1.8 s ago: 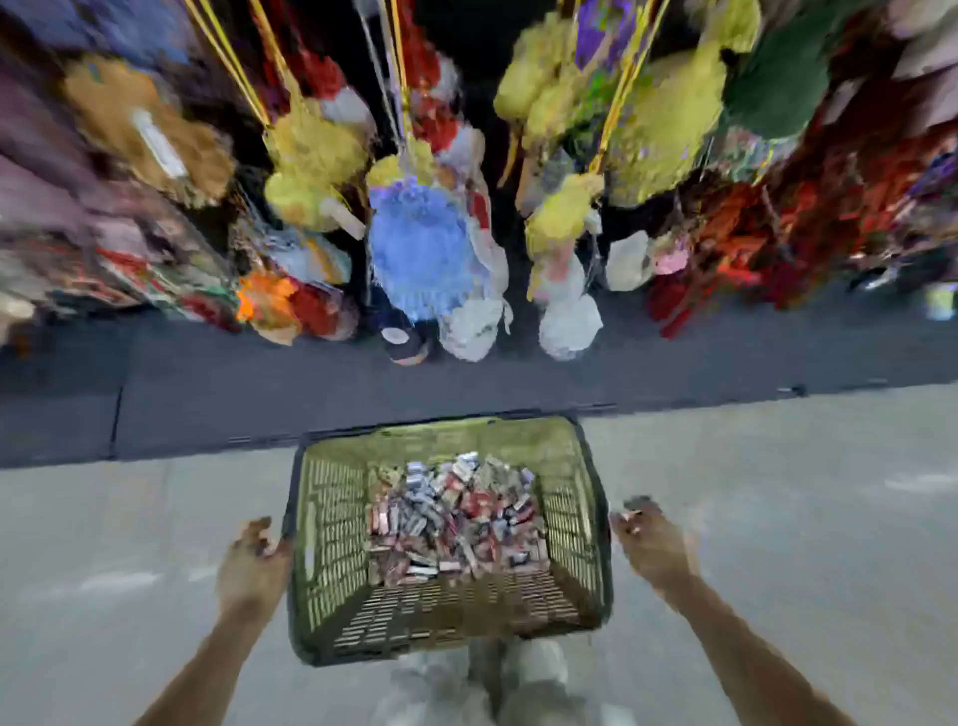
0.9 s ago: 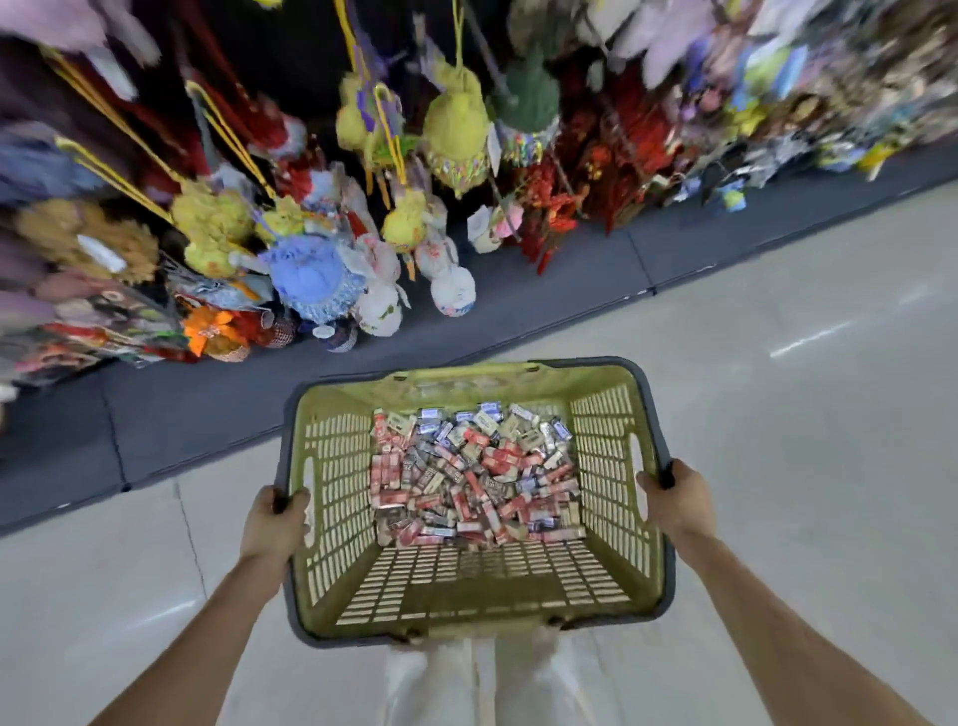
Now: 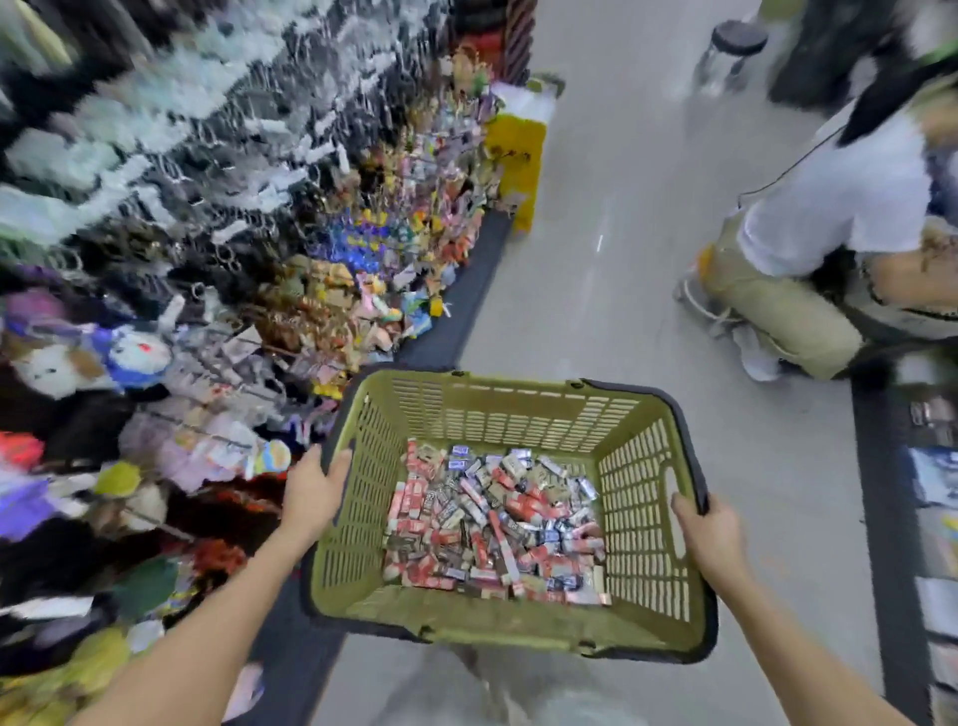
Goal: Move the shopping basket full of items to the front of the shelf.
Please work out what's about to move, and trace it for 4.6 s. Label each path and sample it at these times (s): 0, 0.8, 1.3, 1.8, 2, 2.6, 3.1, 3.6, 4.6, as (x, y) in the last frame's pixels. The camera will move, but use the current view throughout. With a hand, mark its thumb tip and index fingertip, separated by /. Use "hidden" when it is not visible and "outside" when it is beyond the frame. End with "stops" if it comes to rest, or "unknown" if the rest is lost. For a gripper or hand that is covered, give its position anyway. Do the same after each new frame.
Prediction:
green shopping basket: (506, 513) (595, 148) (658, 43) outside outside outside outside outside outside
left hand: (347, 450)/(330, 458) (503, 91)/(488, 102) outside/(567, 13) outside outside outside outside outside outside
right hand: (675, 496)/(679, 507) (709, 154)/(710, 162) (748, 41)/(751, 53) outside outside outside outside outside outside

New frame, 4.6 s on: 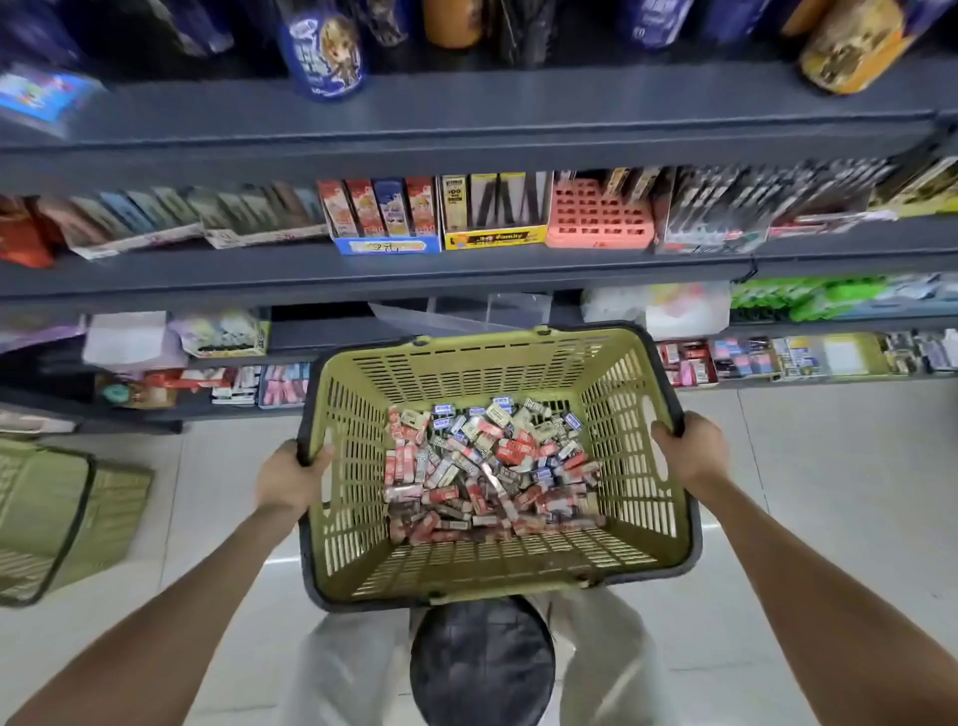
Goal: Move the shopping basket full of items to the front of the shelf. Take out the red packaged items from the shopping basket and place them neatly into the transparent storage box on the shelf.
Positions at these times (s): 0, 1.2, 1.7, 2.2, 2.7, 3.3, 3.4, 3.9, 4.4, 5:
bunch of red packaged erasers: hidden hidden hidden hidden (489, 419) (438, 426) (436, 427) (424, 429) (407, 421) (361, 416)
left hand: (330, 444)/(312, 463) (417, 382)/(406, 359) (419, 401)/(409, 365) (414, 402)/(407, 366) (484, 426)/(475, 404) (449, 422)/(448, 414) (450, 420)/(449, 415) (438, 411)/(433, 413) (423, 406)/(416, 402) (354, 403)/(363, 389)
right hand: (657, 426)/(664, 440) (580, 372)/(600, 363) (511, 449)/(514, 433) (504, 450)/(511, 429) (476, 429)/(489, 411) (480, 424)/(487, 430) (467, 423)/(472, 429) (458, 436)/(471, 442) (429, 422)/(429, 427) (416, 451)/(424, 422)

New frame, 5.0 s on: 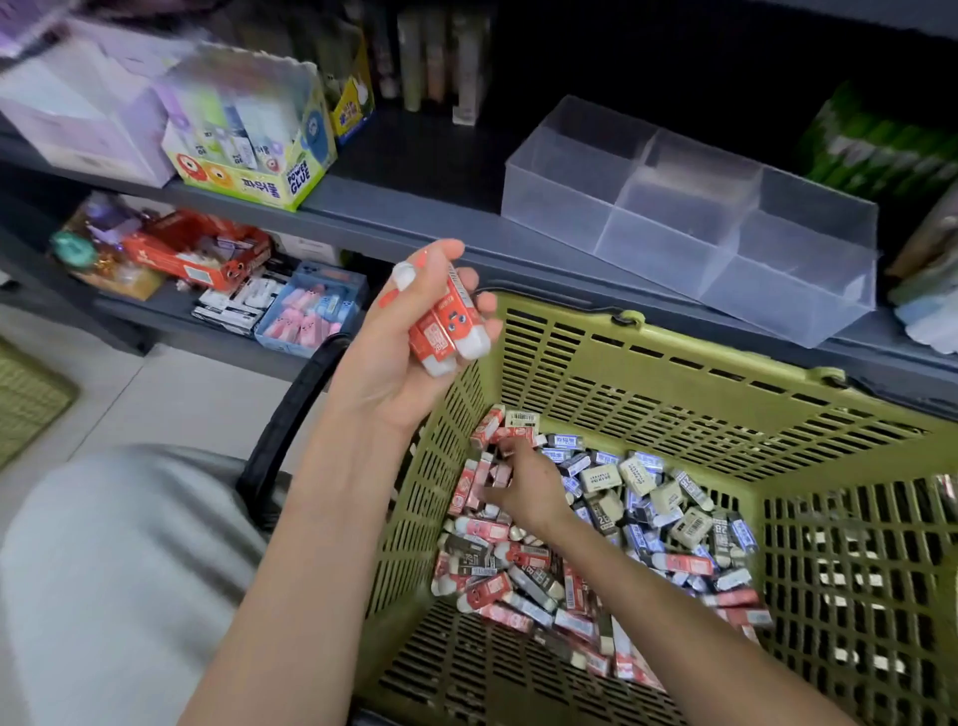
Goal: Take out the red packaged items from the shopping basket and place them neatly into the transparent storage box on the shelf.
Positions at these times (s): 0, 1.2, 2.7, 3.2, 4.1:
transparent divided storage box: (692, 222) (692, 222) (710, 270) (728, 281) (728, 281)
bunch of red packaged erasers: (439, 314) (511, 368) (531, 205) (514, 188) (509, 203)
red packaged eraser: hidden (575, 440) (872, 292) (649, 216) (571, 223)
left hand: (442, 259)/(466, 254) (556, 334)/(541, 333) (555, 143)/(577, 176) (526, 122)/(545, 157) (513, 137)/(541, 172)
right hand: (475, 488)/(502, 443) (565, 435)/(567, 447) (877, 219)/(841, 281) (660, 219)/(654, 209) (570, 208)/(577, 220)

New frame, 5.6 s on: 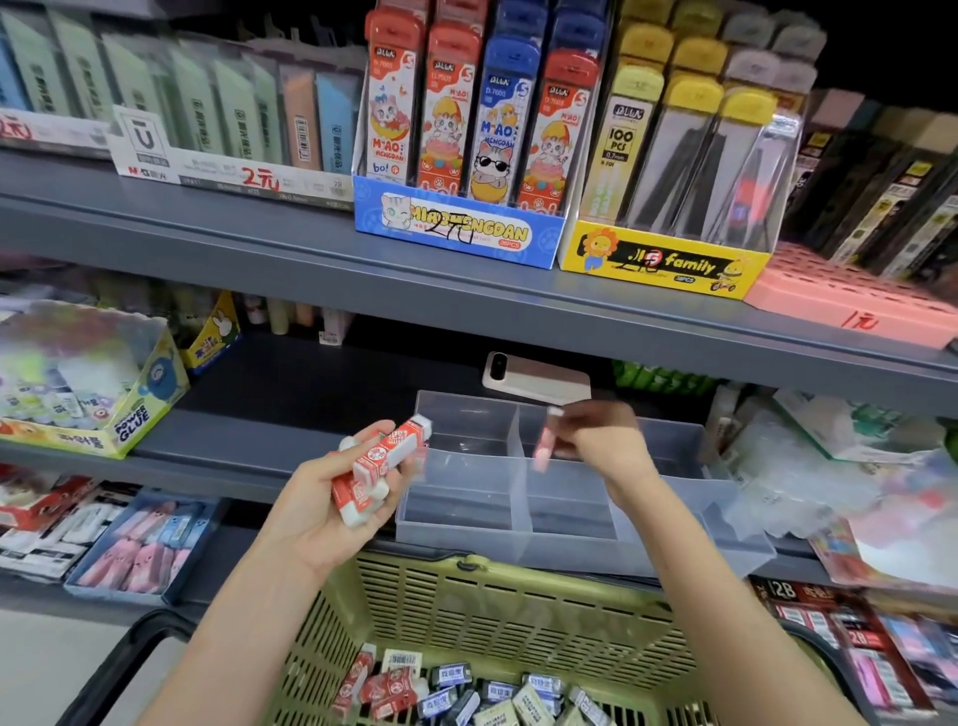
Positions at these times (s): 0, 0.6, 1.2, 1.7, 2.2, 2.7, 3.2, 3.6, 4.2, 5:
bunch of red packaged erasers: (367, 473) (390, 466) (475, 464) (451, 472) (454, 471) (376, 453) (352, 458) (348, 462) (354, 471) (342, 467)
red packaged eraser: (546, 439) (526, 441) hidden hidden hidden hidden hidden hidden hidden hidden
red packaged eraser: (395, 448) (431, 448) (531, 468) (528, 447) hidden hidden hidden hidden hidden hidden
red packaged eraser: hidden hidden (497, 472) (471, 467) (484, 465) (501, 431) (443, 441) (441, 452) (435, 452) (425, 453)
red packaged eraser: hidden hidden hidden hidden hidden (394, 432) (369, 440) (363, 441) (390, 445) (482, 412)
left hand: (383, 462)/(403, 425) (415, 452)/(424, 414) (537, 479)/(503, 415) (477, 463)/(482, 418) (492, 449)/(493, 439) (395, 406)/(398, 409) (368, 413)/(371, 418) (365, 418)/(372, 419) (388, 429)/(397, 438) (367, 423)/(369, 420)
right hand: (551, 425)/(554, 425) (529, 418)/(524, 434) (527, 448)/(521, 461) (532, 455)/(552, 447) (498, 435)/(500, 426) (502, 429)/(527, 424) (430, 435)/(464, 426) (462, 439)/(462, 441) (386, 417)/(376, 420) (472, 432)/(487, 383)

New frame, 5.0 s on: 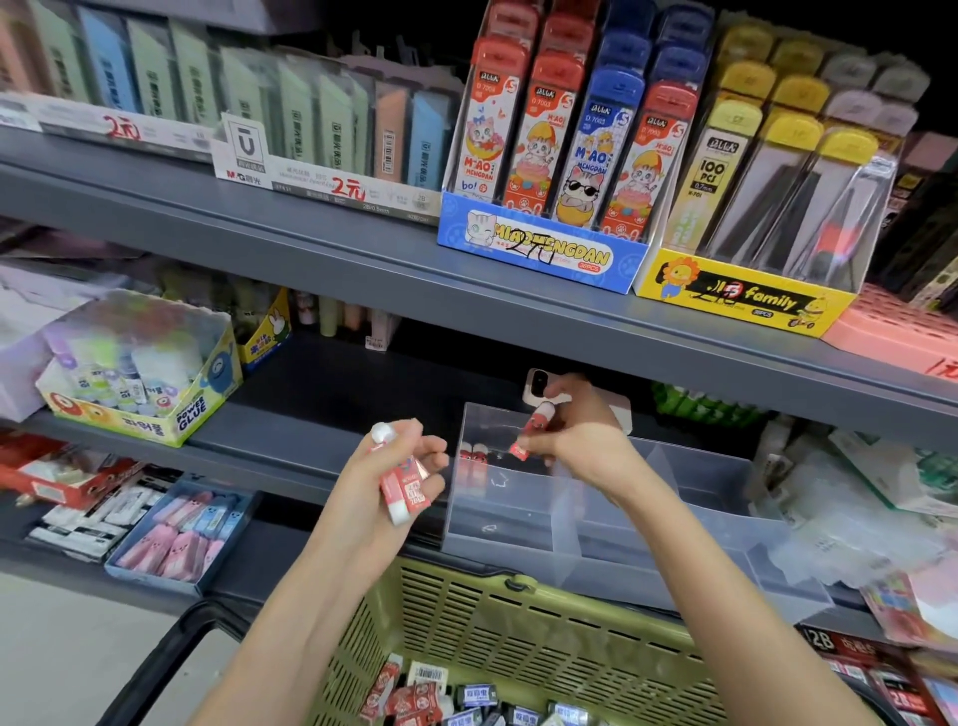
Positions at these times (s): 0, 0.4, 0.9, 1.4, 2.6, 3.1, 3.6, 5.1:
red packaged eraser: (533, 430) (499, 469) stops
red packaged eraser: hidden (409, 460) (429, 449) (535, 453) (515, 474) hidden hidden hidden
red packaged eraser: hidden hidden hidden (415, 463) (432, 458) (458, 452) (529, 494) hidden
red packaged eraser: hidden hidden hidden hidden (393, 500) (394, 488) (459, 466) (531, 446)
left hand: (427, 433)/(425, 429) (421, 445)/(419, 427) (428, 431)/(446, 428) (415, 420)/(444, 424) (427, 418)/(435, 453) (442, 425)/(459, 447) (531, 444)/(511, 489) (519, 422)/(497, 405)
right hand: (520, 448)/(538, 401) (510, 447)/(506, 460) (481, 417)/(475, 419) (534, 432)/(531, 421) (492, 497)/(503, 451) (488, 458)/(486, 440) (514, 484)/(507, 445) (515, 458)/(524, 436)

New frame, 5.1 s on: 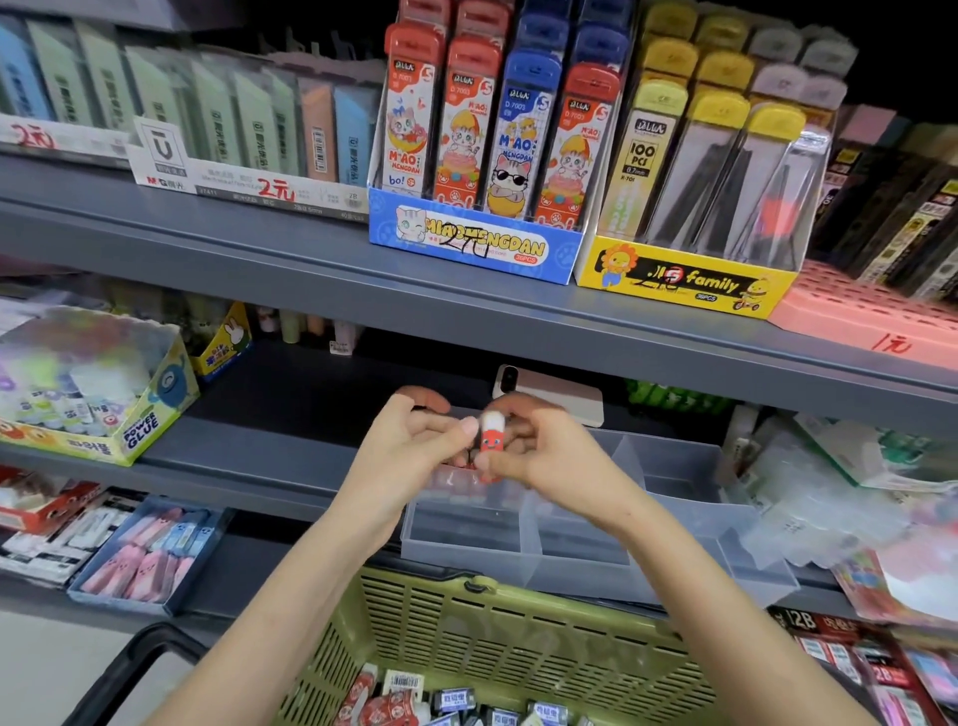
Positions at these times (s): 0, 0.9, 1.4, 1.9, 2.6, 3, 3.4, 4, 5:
red packaged eraser: (491, 445) (498, 474) (514, 481) (511, 497) stops
red packaged eraser: hidden hidden hidden outside outside outside (389, 709) (413, 703) outside
red packaged eraser: hidden hidden hidden outside outside outside outside hidden (427, 722)
left hand: (473, 421)/(451, 405) (448, 476)/(450, 443) (437, 484)/(441, 456) (370, 692)/(378, 674) (366, 721)/(386, 704) (410, 720)/(416, 718) outside/(358, 664) (401, 705)/(377, 685) outside
right hand: (472, 458)/(478, 435) (488, 439)/(492, 439) (512, 480)/(514, 469) outside outside outside outside/(392, 675) outside/(382, 721) (421, 709)/outside

